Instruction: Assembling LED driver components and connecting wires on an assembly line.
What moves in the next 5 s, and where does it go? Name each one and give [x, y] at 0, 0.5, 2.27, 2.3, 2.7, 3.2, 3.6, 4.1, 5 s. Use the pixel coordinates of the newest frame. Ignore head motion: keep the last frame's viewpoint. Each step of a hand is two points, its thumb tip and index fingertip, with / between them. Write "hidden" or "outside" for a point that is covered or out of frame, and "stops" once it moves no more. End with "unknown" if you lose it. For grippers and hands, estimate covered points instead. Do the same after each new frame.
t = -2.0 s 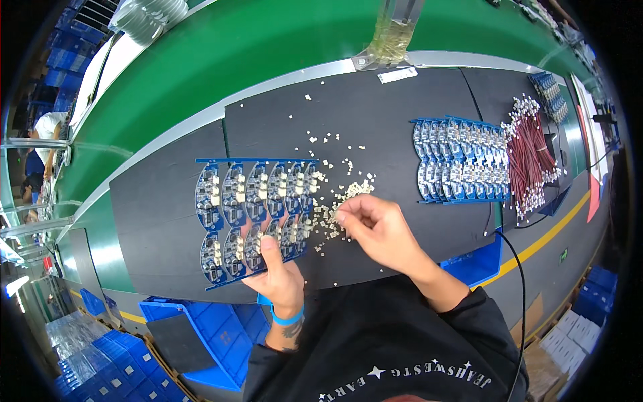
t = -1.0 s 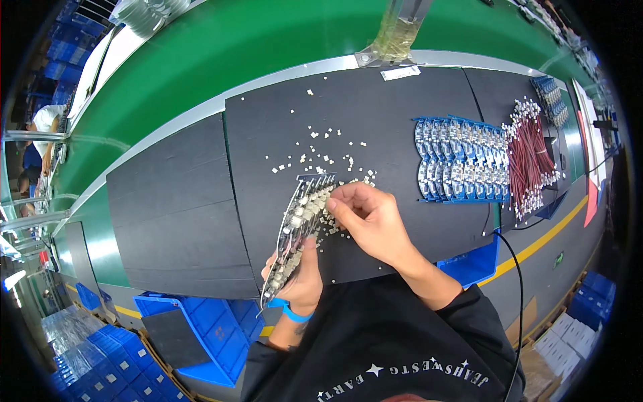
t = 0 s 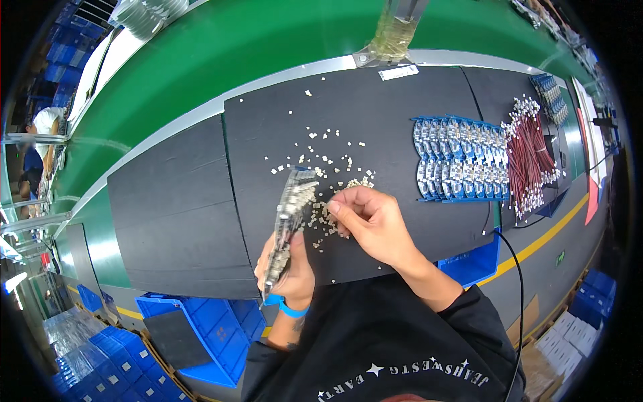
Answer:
blue circuit board panel: [287, 227] [314, 231] [279, 238] [281, 238] [291, 241] [301, 240] stops
left hand: [294, 232]/[285, 227] [310, 233]/[302, 229] [283, 253]/[262, 245] [287, 254]/[265, 247] [295, 255]/[276, 251] [305, 249]/[294, 244] [305, 252]/[293, 247] [306, 252]/[293, 242] [304, 247]/[298, 239]
right hand: [332, 206]/[331, 207] [330, 205]/[325, 209] [331, 199]/[334, 184] [331, 198]/[334, 183] [332, 198]/[340, 173] [326, 202]/[332, 176] [327, 201]/[333, 174] [326, 205]/[328, 180] [324, 212]/[327, 181]

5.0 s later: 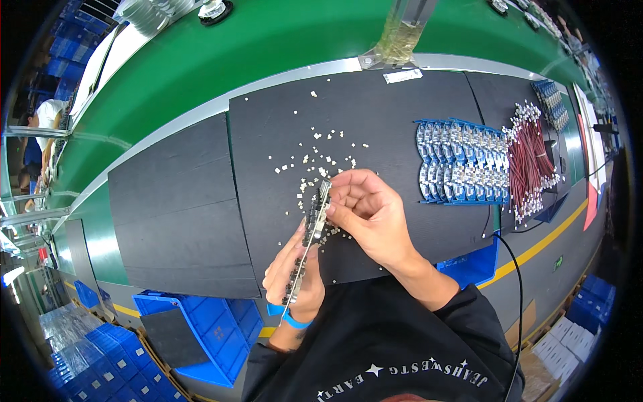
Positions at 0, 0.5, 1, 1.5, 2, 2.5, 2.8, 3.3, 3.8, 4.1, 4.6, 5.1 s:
blue circuit board panel: [308, 239] [310, 238] [311, 236] [316, 236] [319, 236] [320, 234] [265, 224] [245, 222] [273, 225] [290, 227] [295, 224] [302, 221]
left hand: [307, 246]/[301, 238] [308, 241]/[302, 234] [308, 241]/[301, 233] [314, 240]/[304, 233] [315, 241]/[307, 235] [313, 238]/[304, 232] [270, 239]/[254, 230] [274, 262]/[225, 227] [312, 268]/[260, 231] [313, 261]/[285, 231] [314, 259]/[288, 232] [318, 253]/[301, 231]
right hand: [329, 211]/[332, 181] [330, 211]/[332, 182] [335, 213]/[337, 180] [346, 205]/[343, 174] [348, 205]/[345, 173] [347, 206]/[343, 179] [340, 205]/[337, 189] [297, 353]/[311, 349] [333, 230]/[340, 215] [335, 229]/[340, 217] [334, 227]/[337, 212] [328, 226]/[330, 203]

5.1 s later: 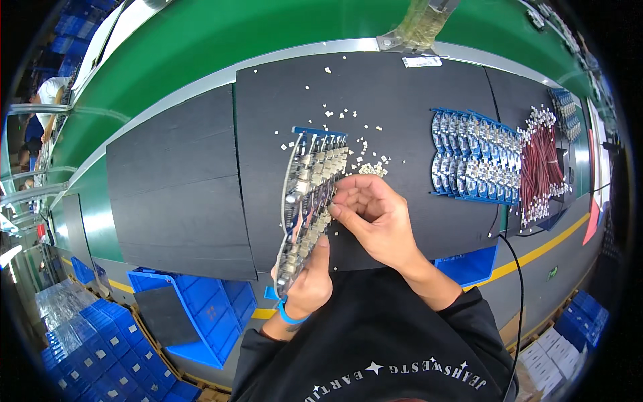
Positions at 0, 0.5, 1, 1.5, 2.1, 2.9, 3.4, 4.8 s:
blue circuit board panel: [307, 203] [311, 201] [318, 197] [311, 193] [315, 193] [313, 194] [281, 191] [317, 197]
left hand: [322, 238]/[306, 214] [319, 229]/[308, 207] [318, 227]/[313, 202] [316, 224]/[310, 197] [315, 226]/[308, 197] [313, 224]/[305, 196] [308, 229]/[273, 196] [345, 247]/[302, 204]
right hand: [334, 210]/[338, 186] [328, 217]/[332, 190] [326, 219]/[329, 193] [327, 222]/[330, 190] [329, 224]/[329, 191] [330, 226]/[328, 189] [342, 199]/[343, 182] [385, 184]/[384, 157]

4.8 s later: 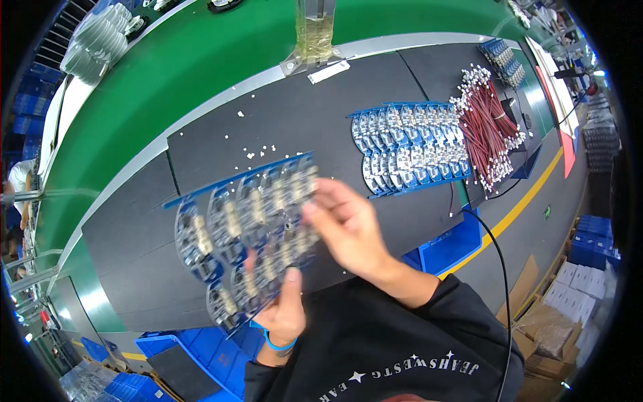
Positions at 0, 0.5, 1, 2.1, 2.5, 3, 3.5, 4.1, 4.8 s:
blue circuit board panel: [251, 239] [436, 133] stops
black work mat: [306, 171] [306, 171] [306, 171] [303, 175] [304, 175] [296, 176] [293, 184] stops
left hand: [292, 275]/[242, 248] [316, 273]/[278, 232] [272, 231]/[236, 195] [181, 138]/[179, 139] [251, 227]/[231, 200] [227, 249]/[192, 228] [226, 210]/[186, 186] [275, 257]/[238, 214] [302, 291]/[247, 251]
right hand: [306, 211]/[301, 184] [485, 134]/[496, 124] [284, 213]/[286, 156] [240, 78]/[242, 75] [220, 90]/[222, 85] [205, 95]/[209, 92] [258, 108]/[254, 100] [236, 101]/[236, 93] [302, 231]/[300, 169]

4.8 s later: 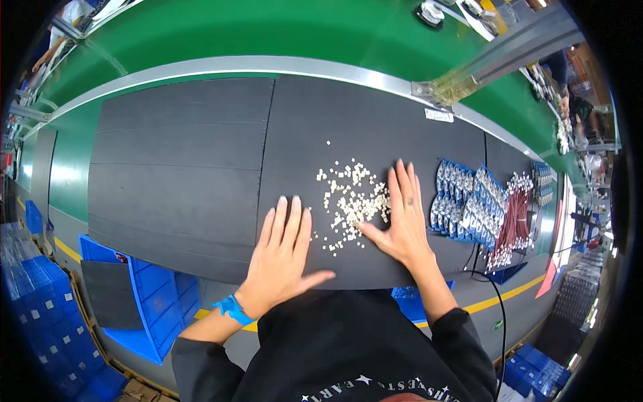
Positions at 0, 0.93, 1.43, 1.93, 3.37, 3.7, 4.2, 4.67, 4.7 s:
pile of small white connectors: [357, 204] [321, 214] [316, 228] hidden hidden [366, 287] [456, 288] stops
left hand: [331, 276]/[305, 212] [272, 225]/[260, 191] [260, 235]/[252, 220] [325, 268]/[365, 282] [312, 267]/[336, 280] [342, 266]/[364, 288] [414, 327]/[408, 323] [451, 241]/[446, 203] [452, 239]/[446, 201]
right hand: [361, 223]/[394, 172] [299, 222]/[297, 163] [325, 257]/[329, 192] [311, 266]/[295, 240] [327, 320]/[320, 305] [344, 337]/[343, 323] [495, 249]/[508, 245] [489, 226]/[491, 225] [489, 225]/[489, 225]

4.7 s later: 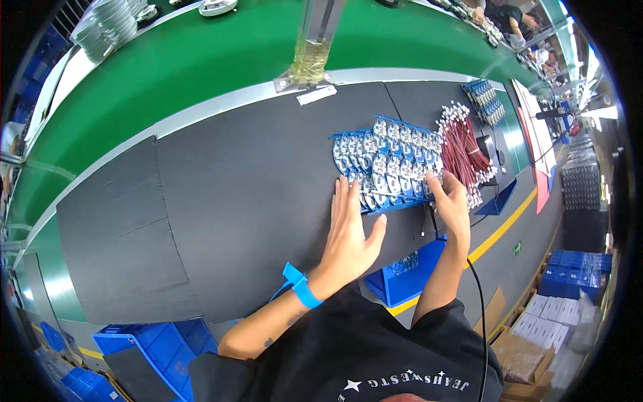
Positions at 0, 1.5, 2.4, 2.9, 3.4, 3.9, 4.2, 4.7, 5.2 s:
blue circuit board panel: [406, 160] [181, 217] [226, 202] [221, 194] [199, 174] [249, 264] [272, 273] [317, 240] [372, 222]
stack of blue circuit board panels: [383, 170] [170, 200] [227, 188] [219, 183] [190, 175] [203, 184] stops
blue circuit board panel: hidden hidden hidden hidden hidden hidden [221, 264] [200, 276] [200, 276]
blue circuit board panel: hidden hidden hidden hidden hidden hidden [261, 250] [306, 242] [282, 239]
left hand: [378, 215]/[352, 181] [129, 216]/[136, 199] [227, 167]/[240, 140] [163, 199]/[153, 188] [163, 193]/[137, 169] [194, 285]/[181, 256] [194, 290]/[183, 272] [230, 299]/[204, 271] [288, 300]/[265, 261]
right hand: [428, 176]/[432, 175] [344, 218]/[359, 204] [411, 308]/[409, 299] [254, 179]/[275, 148] [218, 179]/[240, 143] [281, 249]/[282, 222] [311, 263]/[315, 235] [350, 237]/[352, 223] [424, 202]/[416, 202]

